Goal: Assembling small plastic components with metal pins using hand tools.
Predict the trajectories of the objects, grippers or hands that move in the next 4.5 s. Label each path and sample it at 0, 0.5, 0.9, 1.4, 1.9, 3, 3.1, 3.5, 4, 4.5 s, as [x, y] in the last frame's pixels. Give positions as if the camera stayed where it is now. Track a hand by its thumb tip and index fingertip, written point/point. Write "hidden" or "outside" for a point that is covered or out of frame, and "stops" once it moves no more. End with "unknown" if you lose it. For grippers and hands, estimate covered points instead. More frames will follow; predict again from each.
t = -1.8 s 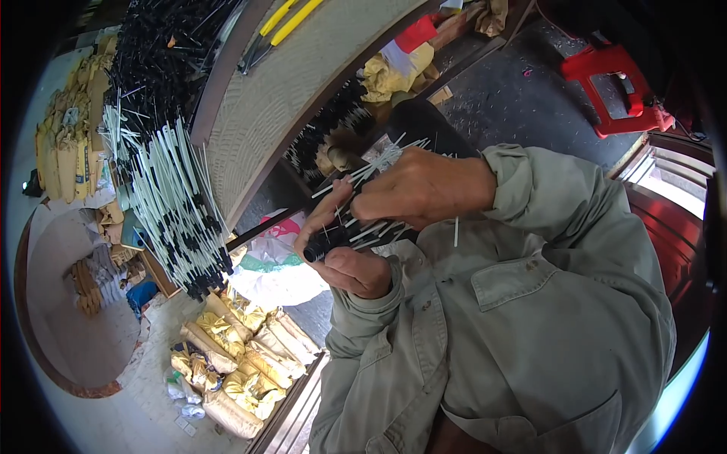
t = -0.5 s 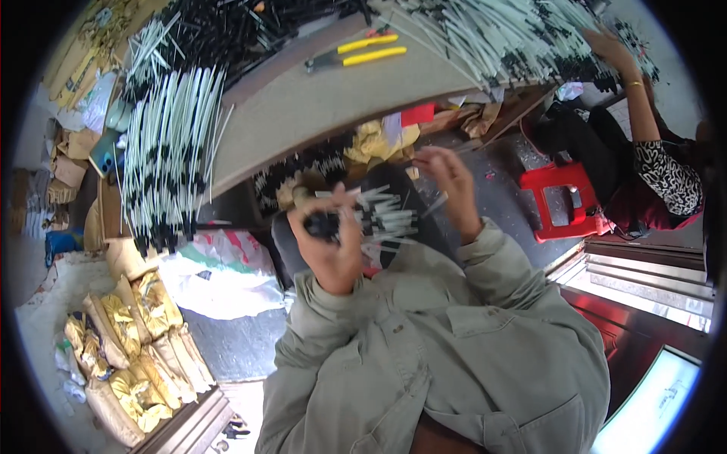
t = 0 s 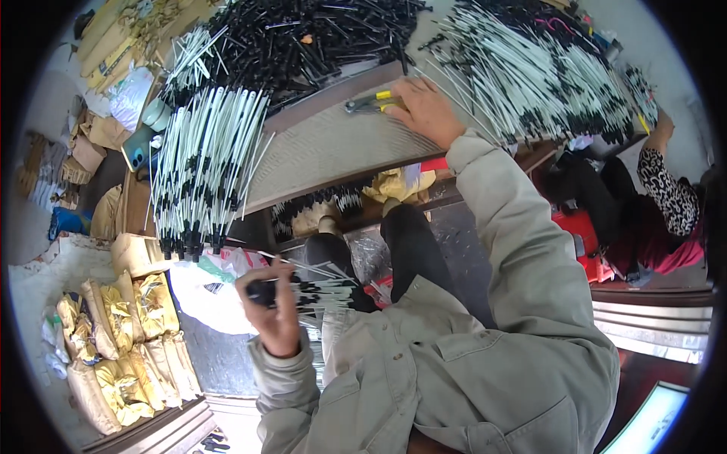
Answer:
bundle of white umbrella ribs with black fittings: [309, 292] [310, 263] [310, 276] [307, 280] [317, 298] [336, 312] [342, 311] [331, 300] [319, 287] [325, 295]
yellow-handled cutting pliers: [382, 102] [381, 116] [354, 222] [359, 233] [386, 273] [412, 303] [409, 305] [389, 279] [374, 267] [326, 252]
left hand: [279, 277]/[269, 271] [319, 253]/[307, 246] [322, 273]/[311, 257] [321, 276]/[306, 263] [329, 296]/[320, 272] [365, 334]/[358, 287] [367, 343]/[370, 297] [372, 321]/[348, 279] [351, 296]/[326, 261] [282, 351]/[263, 252]
right hand: [391, 108]/[394, 92] [393, 144]/[396, 134] [363, 207]/[346, 194] [357, 210]/[351, 209] [423, 298]/[409, 267] [444, 322]/[416, 304] [447, 315]/[419, 310] [416, 283]/[405, 262] [385, 270]/[394, 258] [329, 285]/[318, 270]

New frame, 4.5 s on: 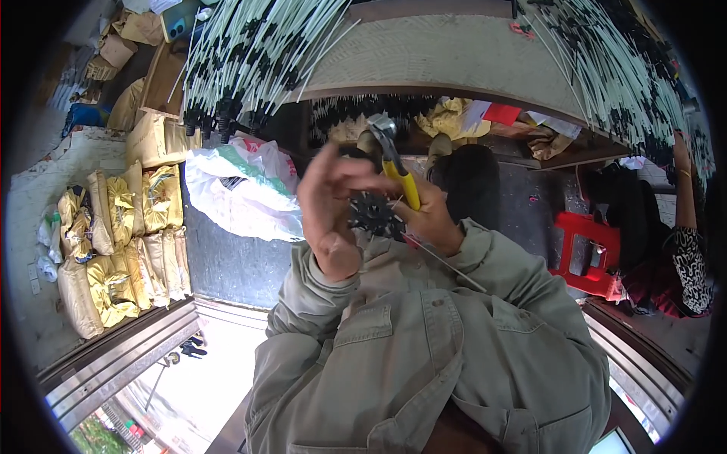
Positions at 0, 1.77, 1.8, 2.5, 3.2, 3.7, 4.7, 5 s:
bundle of white umbrella ribs with black fittings: [376, 216] [342, 238] [341, 238] [343, 235] [351, 251] [358, 245] [350, 232] [340, 226]
yellow-handled cutting pliers: [394, 166] [400, 184] [408, 185] [421, 206] [416, 241] [425, 229] [420, 204] [405, 197]
left hand: [329, 279]/[324, 144] [380, 232]/[368, 215] [378, 232]/[366, 216] [373, 230]/[363, 217] [378, 301]/[370, 248] [388, 286]/[378, 229] [397, 261]/[375, 199] [389, 254]/[362, 195]
right hand: [383, 204]/[376, 184] [409, 212]/[399, 193] [425, 205]/[416, 185] [439, 183]/[445, 195] [459, 288]/[427, 234] [458, 265]/[443, 204] [461, 197]/[450, 183] [457, 196]/[442, 179]

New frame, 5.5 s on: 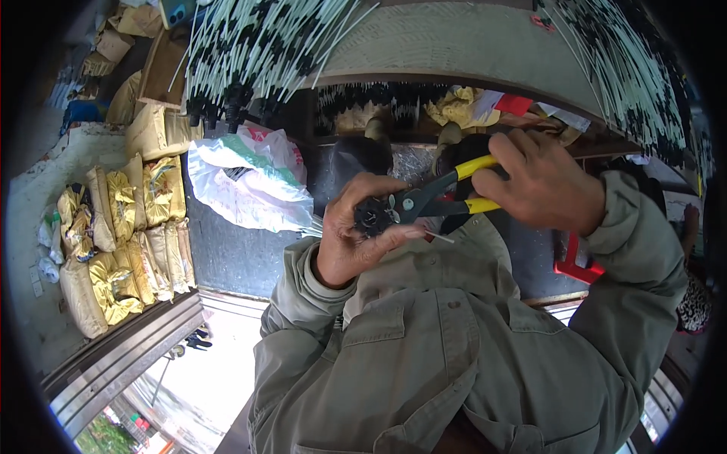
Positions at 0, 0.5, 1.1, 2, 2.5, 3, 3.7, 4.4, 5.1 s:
bundle of white umbrella ribs with black fittings: [374, 216] [389, 233] [393, 220] [326, 209] [378, 230] [401, 247] [408, 239] [396, 256] [389, 217]
yellow-handled cutting pliers: [452, 194] [473, 223] [457, 212] [492, 88] [515, 54] stops
left hand: [426, 245]/[398, 187] [413, 273]/[402, 222] [399, 250]/[390, 183] [289, 215]/[297, 148] [274, 218]/[295, 196] [339, 214]/[337, 200] [399, 241]/[400, 242] [374, 255]/[388, 257] [375, 241]/[374, 217]
right hand: [495, 190]/[496, 178] [497, 251]/[489, 218] [465, 232]/[463, 210] [506, 118]/[508, 83] [404, 238]/[371, 177] [414, 256]/[405, 238] [417, 248]/[419, 237] [412, 275]/[407, 249] [433, 211]/[415, 168]

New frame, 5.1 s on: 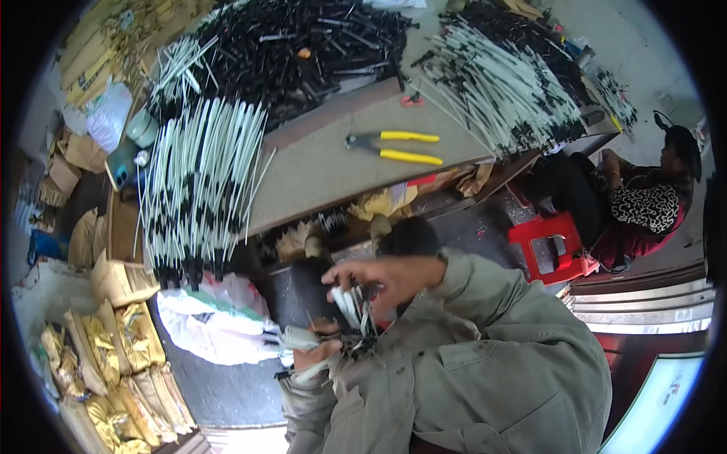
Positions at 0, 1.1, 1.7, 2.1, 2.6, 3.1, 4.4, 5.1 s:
bundle of white umbrella ribs with black fittings: [338, 327] [371, 339] [384, 343] [377, 344] [375, 350] [375, 350] [382, 353] [378, 372]
black plastic tube runner: hidden [364, 308] [378, 337] [370, 335] [373, 343] [368, 342] [383, 345] [380, 361]
left hand: [337, 348]/[330, 329] [374, 347]/[364, 330] [381, 347]/[374, 330] [372, 347]/[362, 336] [372, 354]/[362, 340] [375, 358]/[359, 344] [335, 370]/[355, 325] [369, 376]/[363, 364]
right hand: [364, 313]/[340, 286] [376, 317]/[349, 283] [396, 350]/[377, 312] [380, 347]/[376, 329] [380, 342]/[377, 333] [375, 337]/[373, 333] [396, 355]/[384, 336] [395, 368]/[382, 352]

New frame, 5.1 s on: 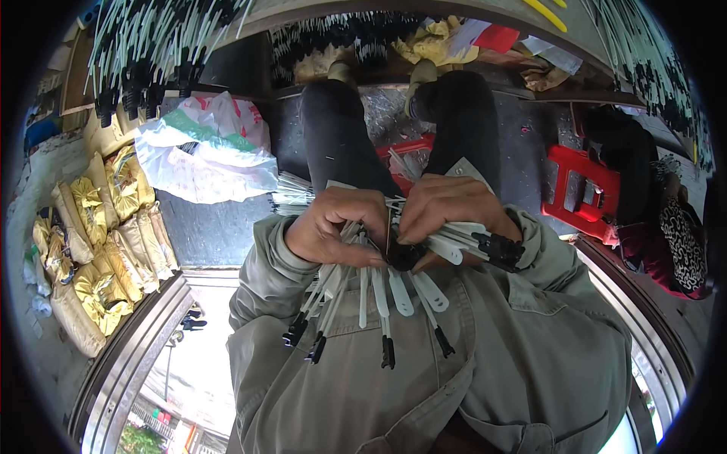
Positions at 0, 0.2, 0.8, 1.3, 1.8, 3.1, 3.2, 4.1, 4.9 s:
bundle of white umbrella ribs with black fittings: [395, 269] [396, 275] [395, 216] [374, 147] [398, 183] [386, 253] [385, 252] [385, 199] [383, 236]
yellow-handled cutting pliers: [543, 10] [543, 10] [543, 10] [543, 10] [543, 10] [543, 10] [543, 10] outside [450, 220]
black plastic tube runner: [402, 253] [404, 261] [392, 215] [380, 155] [399, 188] [379, 249] [379, 249] [377, 205] [374, 235]
left hand: [380, 269]/[375, 246] [384, 267]/[375, 248] [377, 193]/[393, 174] [361, 196]/[341, 156] [381, 200]/[377, 165] [406, 266]/[391, 226] [406, 262]/[393, 227] [405, 199]/[394, 188] [409, 263]/[394, 211]
right hand: [420, 271]/[413, 243] [420, 277]/[413, 247] [414, 243]/[396, 199] [379, 166]/[388, 143] [432, 222]/[418, 173] [402, 247]/[402, 235] [401, 245]/[402, 234] outside [474, 177]/[475, 168]

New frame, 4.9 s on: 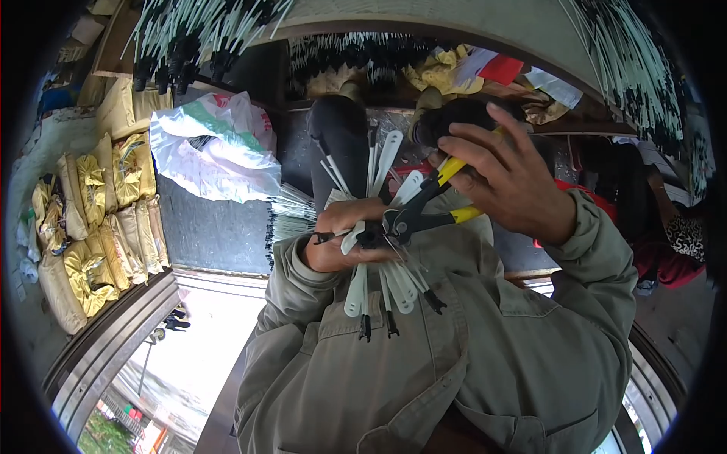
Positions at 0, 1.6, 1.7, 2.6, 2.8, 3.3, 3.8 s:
bundle of white umbrella ribs with black fittings: [378, 236] [383, 222] [383, 223] [387, 242] [388, 234] [385, 241] [379, 222]
yellow-handled cutting pliers: [441, 202] [441, 206] [440, 205] [452, 250] [442, 239] [451, 247] [435, 213]
left hand: [401, 264]/[391, 214] [389, 230]/[391, 205] [389, 230]/[391, 204] [401, 269]/[414, 216] [405, 270]/[411, 217] [398, 276]/[415, 220] [411, 251]/[391, 201]
right hand: [466, 185]/[467, 176] [452, 182]/[453, 187] [454, 181]/[455, 186] [493, 257]/[466, 234] [483, 266]/[458, 209] [497, 250]/[461, 236] [462, 222]/[448, 198]

